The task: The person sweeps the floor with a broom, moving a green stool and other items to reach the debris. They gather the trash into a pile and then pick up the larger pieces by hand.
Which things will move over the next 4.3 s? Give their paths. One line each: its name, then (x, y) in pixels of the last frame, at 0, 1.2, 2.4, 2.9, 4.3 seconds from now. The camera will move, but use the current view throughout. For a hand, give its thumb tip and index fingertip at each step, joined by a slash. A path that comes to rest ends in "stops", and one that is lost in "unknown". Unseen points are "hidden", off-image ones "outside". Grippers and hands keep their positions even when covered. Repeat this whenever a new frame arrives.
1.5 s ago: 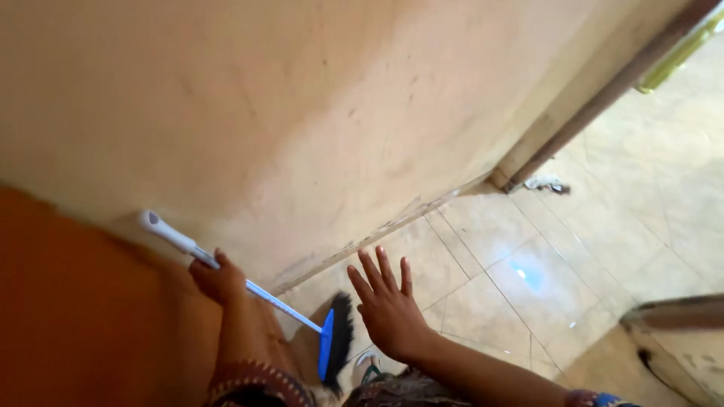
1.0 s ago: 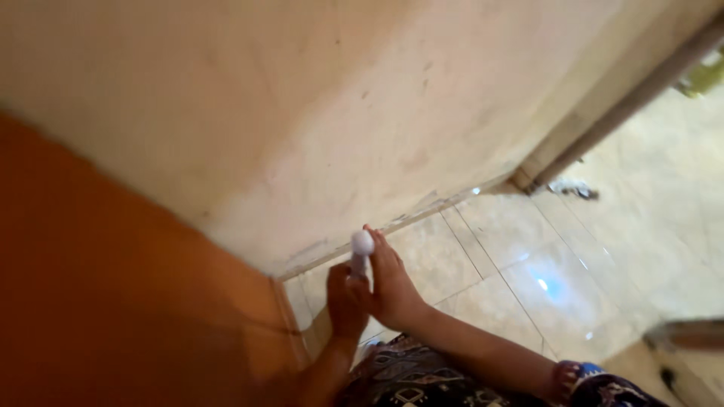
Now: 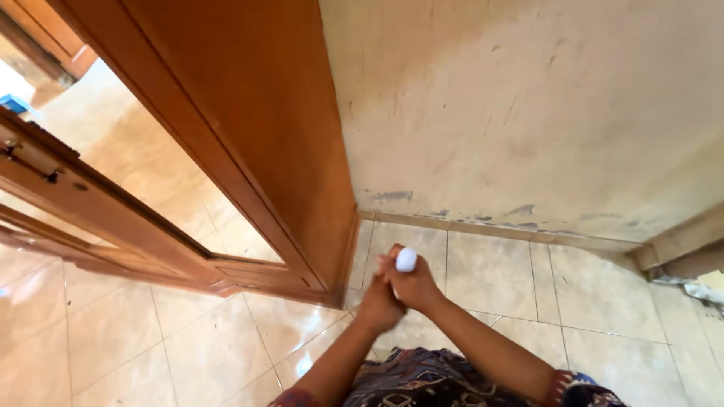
blue broom with black bristles: (405, 262) hidden (354, 273) (327, 268) (389, 330)
left hand: (418, 292)/(400, 265) (414, 182)/(414, 171) (358, 269)/(346, 260) (327, 261)/(311, 263) (423, 312)/(408, 312)
right hand: (385, 265)/(388, 266) (380, 218)/(381, 212) (309, 259)/(306, 238) (327, 290)/(326, 281) (382, 332)/(376, 315)

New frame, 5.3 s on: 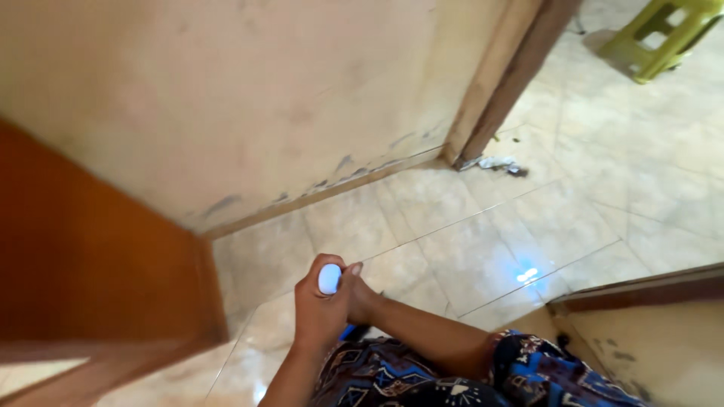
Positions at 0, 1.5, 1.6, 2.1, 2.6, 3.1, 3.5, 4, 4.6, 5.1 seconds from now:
blue broom with black bristles: (330, 283) (502, 141) (498, 144) (579, 160) (556, 132) (517, 123) (535, 106) (562, 96) (583, 125) (625, 84)
left hand: (358, 268)/(345, 275) (533, 120)/(525, 123) (530, 121)/(523, 126) (633, 125)/(618, 127) (580, 109)/(571, 116) (525, 81)/(516, 88) (535, 80)/(529, 85) (571, 79)/(569, 84) (607, 107)/(605, 110) (659, 50)/(658, 56)
right hand: (320, 304)/(315, 294) (484, 151)/(480, 151) (473, 163)/(474, 154) (545, 176)/(535, 176) (542, 142)/(536, 141) (496, 148)/(493, 148) (522, 130)/(516, 129) (549, 120)/(551, 118) (565, 155)/(563, 151) (606, 119)/(601, 120)

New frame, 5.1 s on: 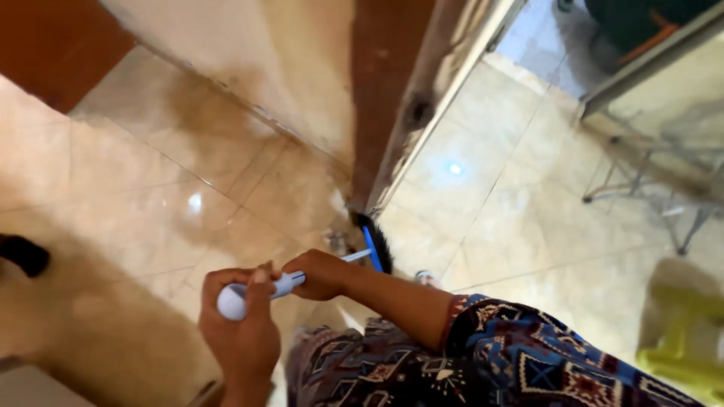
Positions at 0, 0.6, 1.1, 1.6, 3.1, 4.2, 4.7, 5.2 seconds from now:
blue broom with black bristles: (299, 278) (446, 233) (417, 288) (511, 279) (576, 127) (593, 39) (549, 50) (523, 119)
left hand: (260, 273)/(255, 279) (436, 246)/(432, 251) (329, 381)/(332, 374) (507, 293)/(503, 293) (618, 94)/(602, 103) (614, 4)/(598, 12) (564, 29)/(555, 38) (544, 104)/(535, 115)
right hand: (293, 290)/(294, 285) (432, 246)/(437, 240) (392, 340)/(396, 330) (480, 287)/(483, 282) (536, 153)/(532, 152) (562, 70)/(562, 70) (531, 81)/(529, 77) (507, 148)/(505, 143)

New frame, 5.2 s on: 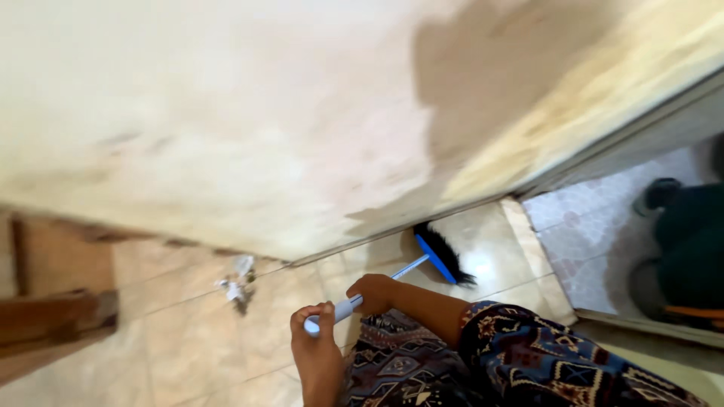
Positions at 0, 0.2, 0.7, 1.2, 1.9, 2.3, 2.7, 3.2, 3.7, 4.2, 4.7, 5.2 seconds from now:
blue broom with black bristles: (358, 300) (287, 340) outside (338, 360) (404, 372) (304, 369) (190, 394) (256, 359) (273, 363) (162, 376) (158, 392) outside
left hand: (327, 307)/(322, 310) (237, 360)/(234, 362) outside (293, 372)/(291, 370) (364, 377)/(359, 371) (234, 401)/(233, 396) outside (209, 387)/(211, 391) (225, 340)/(235, 338) (77, 358)/(97, 364) outside outside
right hand: (355, 311)/(361, 304) (292, 348)/(300, 340) outside/(212, 402) (334, 361)/(343, 357) (392, 370)/(405, 361) (310, 359)/(318, 352) (212, 378)/(219, 368) (279, 353)/(282, 335) (268, 338)/(261, 329) (197, 327)/(189, 325) (159, 404)/(155, 385) (203, 403)/(201, 401)

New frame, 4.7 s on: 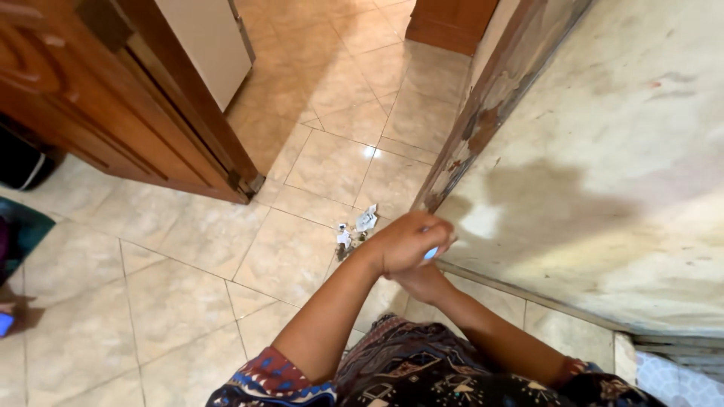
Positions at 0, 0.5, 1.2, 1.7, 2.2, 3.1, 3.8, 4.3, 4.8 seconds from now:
blue broom with black bristles: (431, 253) (410, 283) (375, 200) (352, 193) (284, 345) outside outside outside outside
left hand: (445, 237)/(434, 256) (414, 275)/(407, 287) (450, 183)/(452, 183) (415, 155)/(378, 137) (305, 286)/(300, 293) (346, 405)/outside outside outside outside
right hand: (384, 265)/(384, 251) (374, 292)/(371, 291) (409, 213)/(404, 203) (385, 150)/(379, 155) (292, 261)/(296, 254) (361, 397)/(360, 396) outside outside outside

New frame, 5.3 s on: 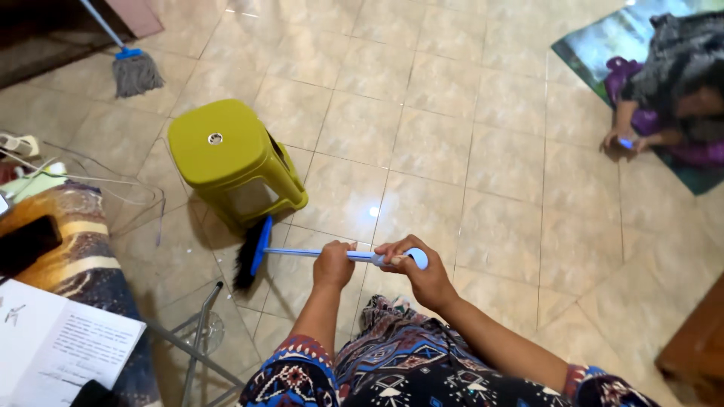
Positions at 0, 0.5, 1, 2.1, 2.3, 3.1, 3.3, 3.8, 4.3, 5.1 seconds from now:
blue broom with black bristles: (315, 253) (296, 218) (264, 197) (346, 218) (360, 220) (163, 206) (166, 216) (232, 188) (321, 155) (130, 180)
left hand: (355, 244)/(350, 254) (341, 211)/(338, 223) (311, 192)/(307, 205) (398, 225)/(390, 235) (420, 221)/(413, 231) (179, 217)/(179, 217) (180, 223)/(177, 225) (279, 188)/(277, 198) (369, 152)/(366, 168) (174, 194)/(169, 198)
right hand: (397, 256)/(393, 258) (361, 201)/(360, 204) (317, 184)/(317, 185) (407, 219)/(406, 222) (454, 207)/(449, 210) (174, 183)/(173, 183) (170, 202)/(172, 201) (281, 170)/(280, 169) (384, 131)/(381, 134) (165, 172)/(167, 170)

